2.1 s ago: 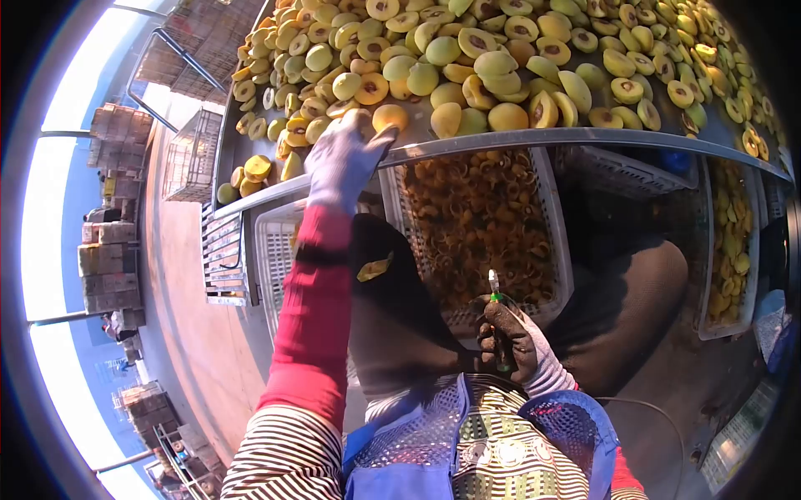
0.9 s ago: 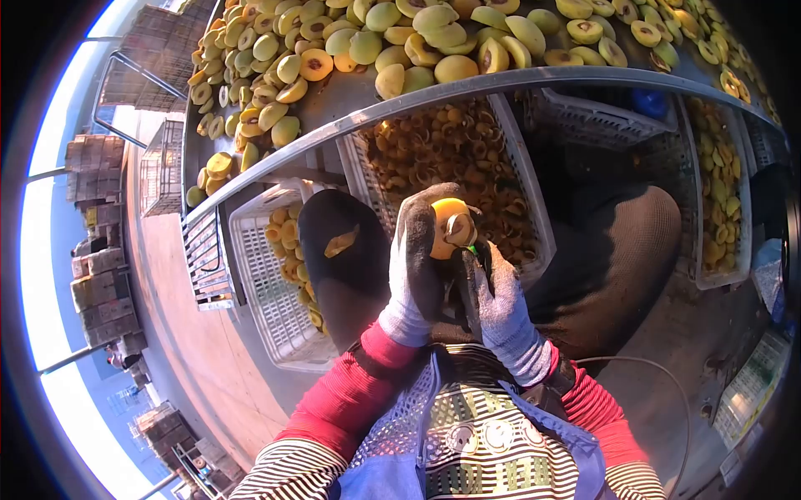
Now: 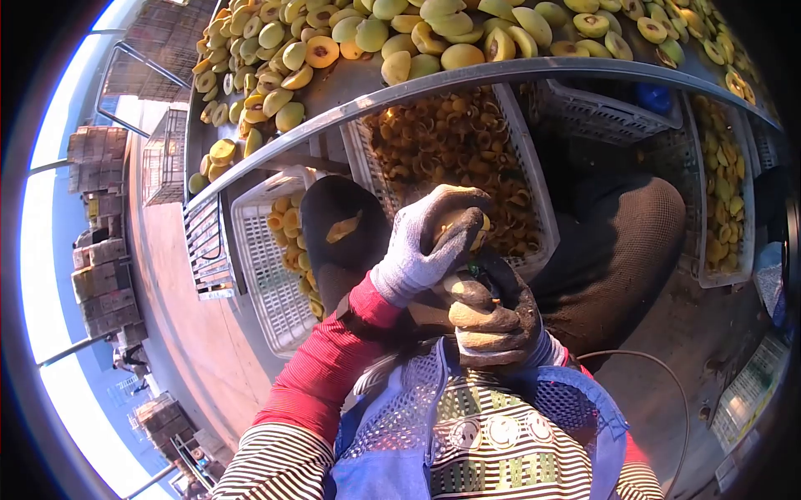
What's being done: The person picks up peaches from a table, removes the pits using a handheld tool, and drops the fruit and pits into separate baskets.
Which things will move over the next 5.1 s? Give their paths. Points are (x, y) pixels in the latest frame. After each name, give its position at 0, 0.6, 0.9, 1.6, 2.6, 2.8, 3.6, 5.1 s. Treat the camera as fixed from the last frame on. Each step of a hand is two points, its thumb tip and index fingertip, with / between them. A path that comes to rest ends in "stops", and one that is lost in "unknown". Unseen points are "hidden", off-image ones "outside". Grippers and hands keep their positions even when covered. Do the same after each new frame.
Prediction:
pitting tool with metal loop and green collar: (474, 266) (470, 272) (465, 270) (512, 227) (455, 207) (459, 229) (507, 209) (492, 264)
orange peach half: (463, 227) (474, 235) (471, 236) (272, 231) hidden hidden hidden hidden
yellow-green peach half: (290, 116) (290, 116) (290, 116) (290, 116) (428, 182) (443, 203) (459, 246) (489, 235)
left hand: (474, 212)/(479, 198) (478, 220)/(486, 217) (451, 208)/(484, 223) (268, 221)/(273, 216) (419, 175)/(422, 148) (432, 174)/(436, 165) (459, 213)/(472, 190) (485, 226)/(488, 228)
right hand: (488, 254)/(487, 298) (489, 256)/(491, 304) (480, 255)/(482, 304) (518, 227)/(487, 246) (442, 220)/(450, 210) (451, 253)/(458, 222) (479, 236)/(485, 212) (484, 293)/(478, 272)

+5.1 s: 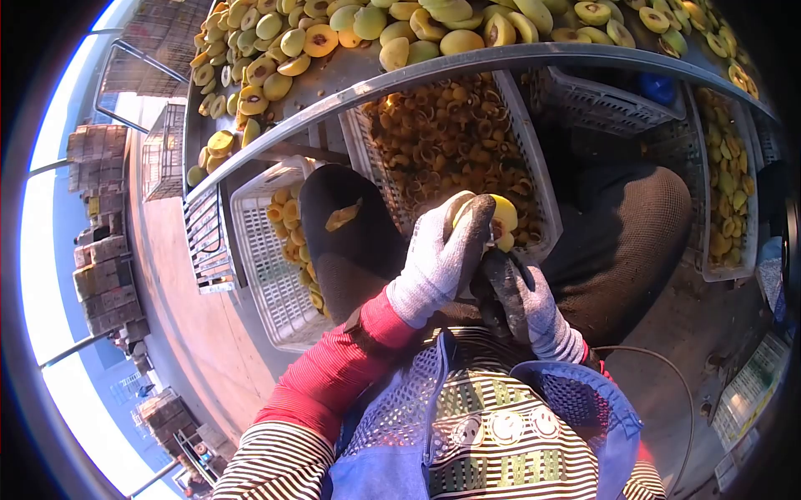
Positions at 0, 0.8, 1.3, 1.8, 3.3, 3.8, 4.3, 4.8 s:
pitting tool with metal loop and green collar: (493, 251) (483, 274) (513, 239) (495, 222) (473, 205) (464, 197) (464, 225) (524, 193)
yellow-green peach half: (491, 221) (481, 233) (447, 218) (436, 228) hidden hidden hidden hidden
golden peach half: (319, 40) (319, 40) (319, 40) (319, 40) (326, 62) (427, 174) (449, 197) (462, 198)
left hand: (486, 211)/(489, 214) (485, 237)/(491, 203) (432, 198)/(464, 207) (429, 217)/(435, 208) (336, 87)/(304, 56) (382, 161)/(430, 155) (432, 175)/(449, 175) (449, 193)/(454, 178)
right hand: (486, 282)/(479, 260) (510, 253)/(494, 290) (517, 242)/(497, 253) (471, 227)/(476, 224) (477, 213)/(472, 235) (449, 210)/(453, 212) (457, 245)/(467, 219) (489, 223)/(498, 198)

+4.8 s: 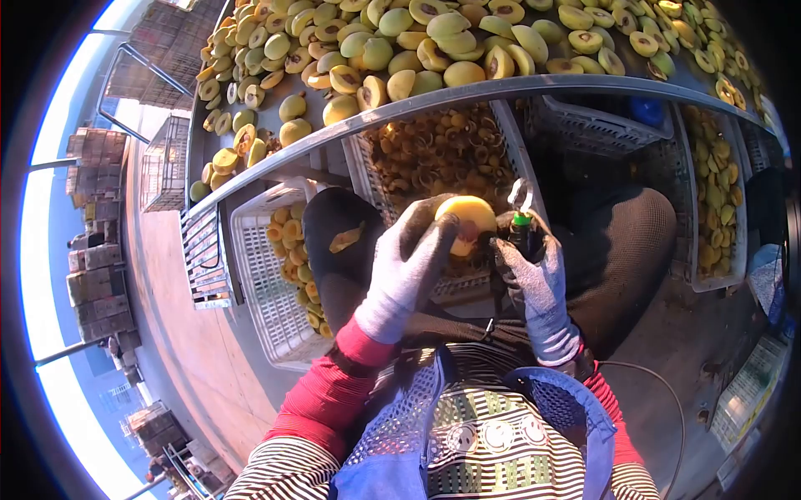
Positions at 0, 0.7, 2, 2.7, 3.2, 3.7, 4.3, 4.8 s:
pitting tool with metal loop and green collar: (521, 219) (511, 253) (496, 268) (502, 301) (497, 265) (493, 242) (472, 231) (526, 198)
golden peach half: (464, 224) (467, 246) (488, 243) (505, 255) (281, 222) hidden hidden hidden
yellow peach half: (340, 111) (340, 111) (340, 111) (340, 111) (340, 111) (347, 93) (460, 200) (463, 224)
left hand: (454, 219)/(458, 205) (437, 208)/(475, 217) (481, 226)/(490, 226) (513, 248)/(519, 240) (275, 219)/(282, 209) (361, 106)/(341, 99) (438, 180)/(462, 164) (473, 203)/(479, 203)
right hand: (489, 246)/(497, 223) (484, 262)/(491, 249) (490, 294)/(500, 265) (512, 296)/(496, 332) (510, 255)/(494, 286) (501, 238)/(471, 251) (470, 238)/(475, 230) (494, 228)/(507, 199)

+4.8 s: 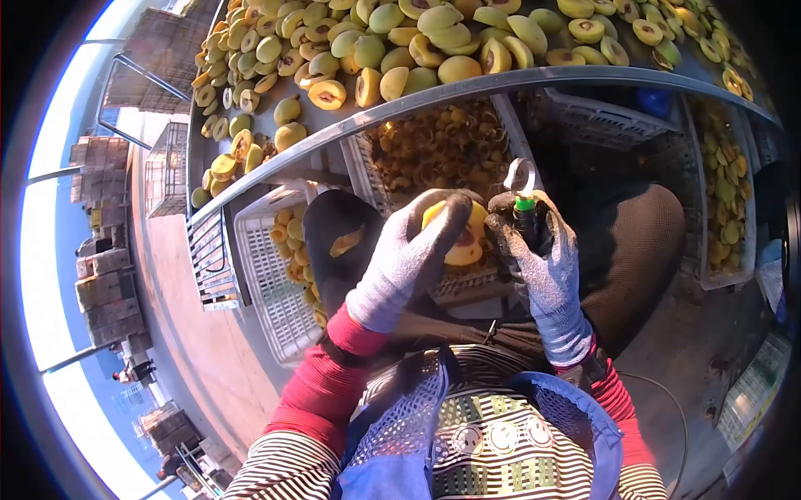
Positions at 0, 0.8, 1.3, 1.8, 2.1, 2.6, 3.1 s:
pitting tool with metal loop and green collar: (524, 203) (502, 309) (495, 266) (494, 275) (493, 281) (491, 290) (496, 266)
yellow peach half: (457, 232) (473, 230) (484, 242) (500, 251) (500, 240) (481, 261) hidden
left hand: (467, 211)/(475, 208) (445, 205)/(477, 215) (473, 234)/(475, 208) (499, 230)/(507, 221) (516, 237)/(521, 216) (460, 232)/(488, 242) (280, 221)/(254, 204)
right hand: (490, 235)/(504, 204) (472, 306)/(491, 279) (496, 288)/(508, 252) (501, 297)/(494, 283) (528, 274)/(505, 311) (514, 267)/(505, 310) (511, 256)/(493, 292)

